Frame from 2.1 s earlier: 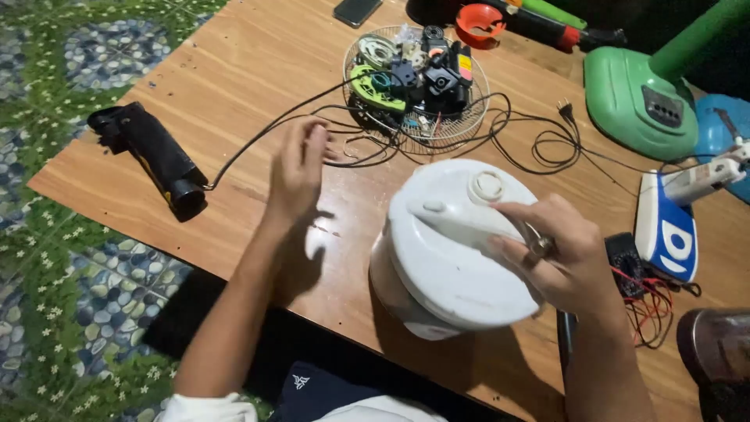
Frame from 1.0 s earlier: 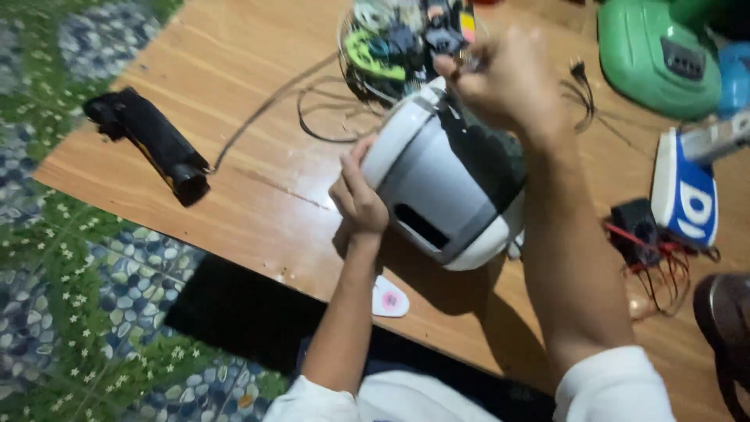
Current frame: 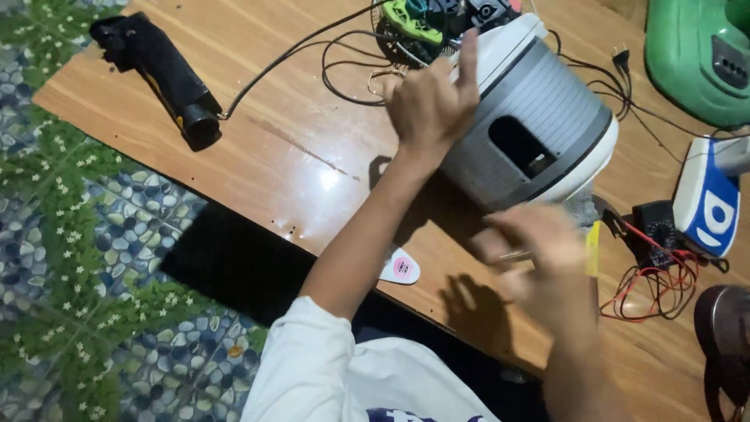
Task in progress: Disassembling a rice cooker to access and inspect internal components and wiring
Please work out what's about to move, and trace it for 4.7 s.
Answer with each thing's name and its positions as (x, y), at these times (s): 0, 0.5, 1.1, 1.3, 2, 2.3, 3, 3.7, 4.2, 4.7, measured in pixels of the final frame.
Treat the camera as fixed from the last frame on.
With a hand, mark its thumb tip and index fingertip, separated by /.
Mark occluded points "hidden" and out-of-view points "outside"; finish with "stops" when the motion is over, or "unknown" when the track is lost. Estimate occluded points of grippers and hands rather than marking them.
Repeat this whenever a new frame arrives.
grey rice cooker body: (521, 117) (532, 121) (532, 124) (536, 117) (536, 122) (536, 120) (540, 124) (540, 125) (538, 123) (533, 118)
white switch panel with pink sticker: (400, 267) (412, 246) (479, 244) (514, 247) (512, 255) (489, 264) (465, 271) (442, 242) (539, 245) (592, 177)
white round vented base cover: (586, 170) (578, 180) (580, 180) (580, 178) (582, 182) (584, 178) (584, 184) (583, 183) (593, 177) (547, 210)
small clear-handled screwdriver: (511, 257) (432, 266) (515, 270) (556, 273) (549, 280) (535, 278) (531, 276) stops
left hand: (475, 51)/(460, 95) (499, 39)/(465, 92) (502, 31)/(468, 93) (504, 23)/(467, 81) (501, 28)/(465, 85) (504, 29)/(465, 84) (506, 33)/(469, 83) (488, 29)/(483, 74) stops
right hand: (492, 253)/(495, 219) (410, 268)/(427, 240) (495, 272)/(492, 256) (530, 267)/(533, 253) (524, 264)/(526, 252) (507, 264)/(506, 255) (490, 278)/(503, 259) (421, 277)/(446, 232) (513, 257)/(575, 208) (630, 159)/(685, 134)

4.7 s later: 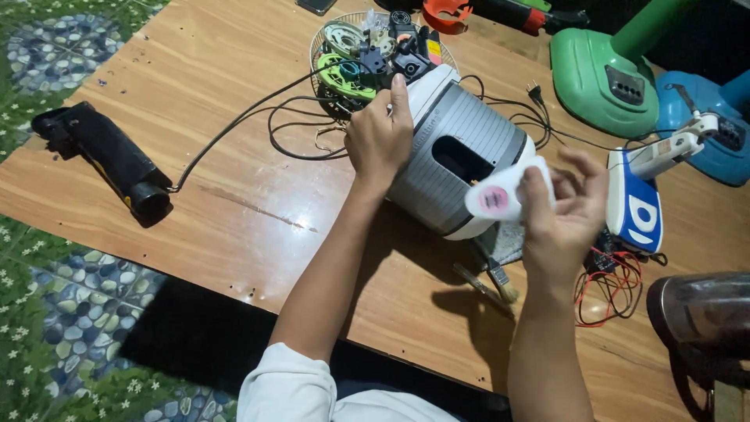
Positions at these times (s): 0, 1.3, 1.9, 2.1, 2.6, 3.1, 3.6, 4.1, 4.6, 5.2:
white switch panel with pink sticker: (507, 193) (470, 165) (469, 163) (469, 164) (470, 162) (453, 155) (467, 155) (474, 160) stops
white round vented base cover: (478, 227) (465, 230) (464, 230) (464, 233) (463, 232) (472, 224) (497, 222) (506, 233) (510, 234) (536, 261)
left hand: (399, 82)/(403, 117) (399, 84)/(404, 116) (427, 106)/(408, 90) (420, 102)/(407, 93) (421, 103)/(408, 92) (409, 106)/(403, 86) (405, 96)/(406, 86) (407, 102)/(408, 91) stops
right hand: (531, 175)/(565, 150) (442, 179)/(483, 151) (457, 192)/(484, 141) (453, 191)/(482, 140) (454, 191)/(486, 140) (446, 112)/(483, 54) (494, 141)/(505, 106) (524, 217)/(552, 195) (564, 227)/(566, 211) (593, 258)/(594, 241)

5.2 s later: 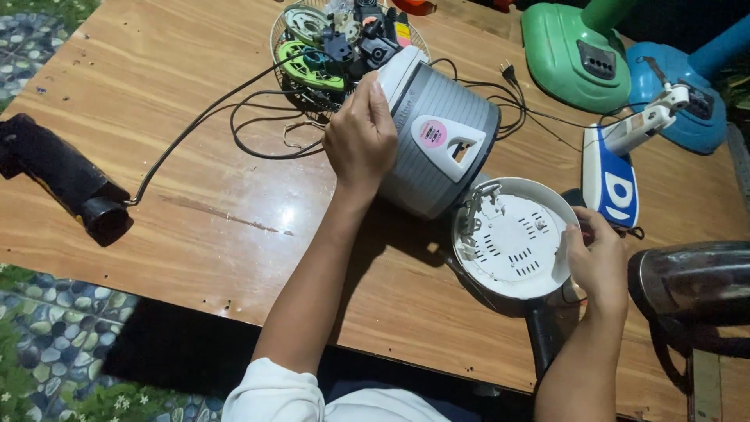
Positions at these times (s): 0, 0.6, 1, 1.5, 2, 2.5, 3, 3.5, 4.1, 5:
metal switch lever assembly: (471, 213) (471, 213) (476, 215) (481, 218) (551, 236) (585, 238) hidden hidden hidden hidden
right hand: (572, 231)/(572, 214) (467, 245)/(482, 201) (478, 237)/(486, 191) (476, 245)/(481, 209) (556, 240)/(566, 214) (573, 236)/(579, 217) (440, 229)/(434, 207) (578, 220)/(579, 208) (517, 203)/(530, 172) (435, 169)/(472, 128)

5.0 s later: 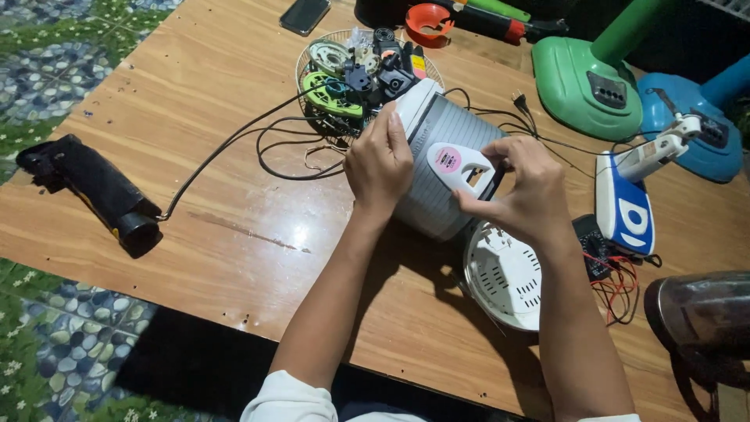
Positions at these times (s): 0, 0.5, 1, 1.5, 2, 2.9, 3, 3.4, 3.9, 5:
grey rice cooker body: (439, 161) (443, 161) (440, 159) (424, 188) (341, 182) (357, 202) stops
white switch panel with pink sticker: (461, 169) (463, 168) (454, 166) (363, 190) (291, 249) (359, 286) (357, 285) (358, 280) stops
left hand: (392, 115)/(393, 104) (392, 116)/(394, 102) (384, 114)/(389, 103) (344, 170)/(335, 162) (241, 167)/(271, 136) (259, 168)/(289, 147) (263, 170)/(298, 147) (268, 166)/(304, 135) (266, 169)/(299, 137) (262, 177)/(301, 141)
right hand: (449, 193)/(485, 157) (462, 193)/(497, 152) (465, 182)/(467, 177) (355, 212)/(374, 199) (297, 263)/(294, 249) (388, 297)/(372, 282) (387, 297)/(371, 283) (374, 290)/(368, 280) (370, 284)/(371, 279) (348, 243)/(358, 210)

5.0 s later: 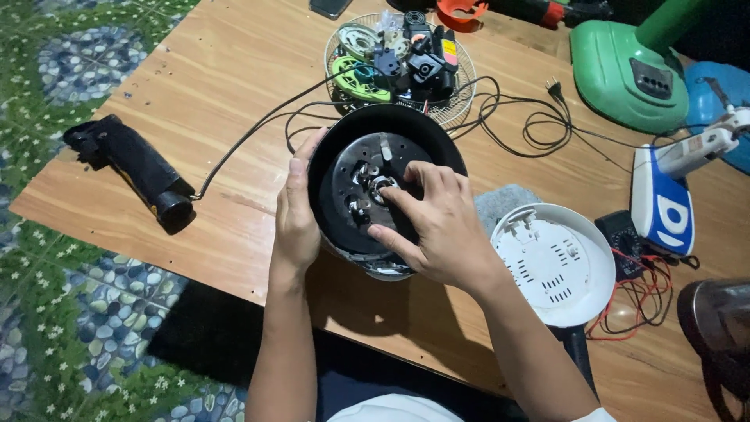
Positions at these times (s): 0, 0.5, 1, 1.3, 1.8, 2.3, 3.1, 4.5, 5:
grey rice cooker body: (384, 188) (384, 187) (386, 187) (386, 186) (382, 184) (407, 185) (410, 172) stops
white switch panel with pink sticker: (387, 271) (388, 269) (389, 269) (386, 269) (374, 264) (372, 260) (364, 235) stops
white round vented base cover: (553, 265) (553, 265) (553, 265) (553, 265) (553, 265) (553, 265) (553, 265) (574, 218) (505, 230)
left hand: (290, 162)/(328, 127) (293, 161)/(329, 125) (288, 162)/(330, 126) (286, 152)/(333, 120) (281, 139)/(332, 121) (322, 120)/(371, 112) (335, 168)/(338, 137) stops
right hand: (373, 231)/(384, 197) (413, 220)/(413, 182) (439, 212)/(448, 172) (438, 214)/(444, 168) (401, 265)/(416, 219) (384, 271)/(383, 261) (445, 260)/(455, 240) (602, 260)/(608, 252) (574, 281)/(594, 271)

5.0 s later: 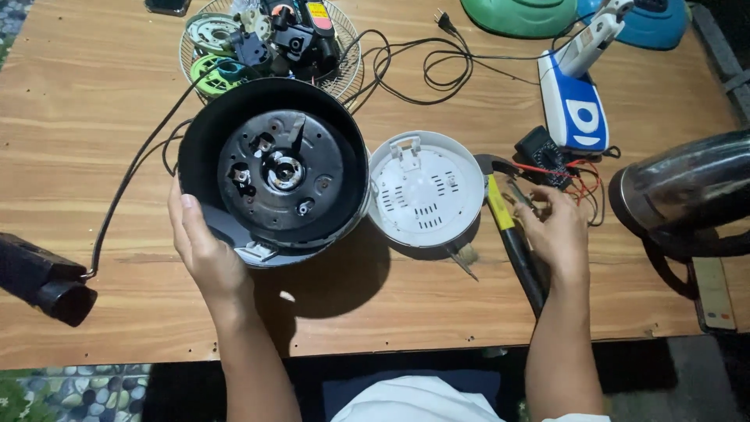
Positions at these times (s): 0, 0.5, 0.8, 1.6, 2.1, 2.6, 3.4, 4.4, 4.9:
white switch panel with pink sticker: (254, 253) (253, 253) (254, 254) (240, 247) stops
metal switch lever assembly: (521, 197) (539, 195) (528, 200) (453, 222) (439, 233) (384, 265) (370, 277) (375, 293) (391, 283)
left hand: (186, 197)/(186, 156) (187, 196)/(186, 155) (186, 197)/(186, 158) (172, 233)/(148, 194) (196, 310)/(189, 278) (353, 253)/(379, 248) (357, 260)/(382, 281) (353, 291)/(359, 310) (199, 263)/(213, 239)
right hand: (514, 210)/(531, 193) (542, 201)/(545, 188) (542, 198)/(534, 179) (475, 229)/(459, 201) (457, 240)/(439, 209) (407, 297)/(393, 242) (381, 296)/(382, 277) (398, 302)/(395, 280) (412, 293)/(405, 274)

